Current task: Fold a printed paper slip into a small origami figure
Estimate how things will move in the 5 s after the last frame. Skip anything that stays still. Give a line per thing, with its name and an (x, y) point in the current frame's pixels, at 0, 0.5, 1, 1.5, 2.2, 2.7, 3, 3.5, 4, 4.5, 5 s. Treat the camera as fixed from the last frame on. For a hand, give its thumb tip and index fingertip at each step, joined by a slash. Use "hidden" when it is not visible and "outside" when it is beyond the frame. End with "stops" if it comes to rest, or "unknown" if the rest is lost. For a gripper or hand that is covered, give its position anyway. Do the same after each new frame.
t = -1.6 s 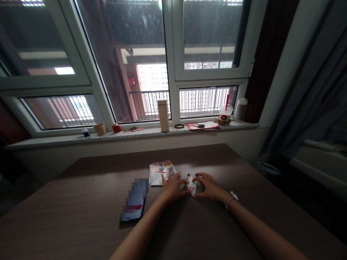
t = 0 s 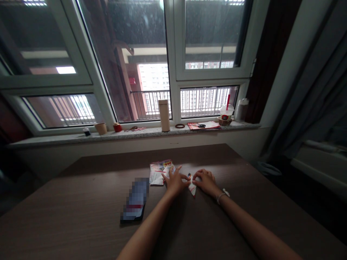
left hand: (190, 183)/(189, 180) (187, 184)/(187, 180) (188, 186)/(187, 182) (193, 197)/(188, 182) (191, 195)/(188, 182) (191, 192)/(188, 182) (191, 189)/(188, 182) (188, 185)/(187, 183) stops
right hand: (194, 182)/(194, 180) (196, 182)/(193, 180) (195, 185)/(193, 181) (194, 193)/(193, 182) (195, 199)/(192, 182) (197, 188)/(194, 183) (197, 186)/(195, 183) (196, 182)/(195, 183) stops

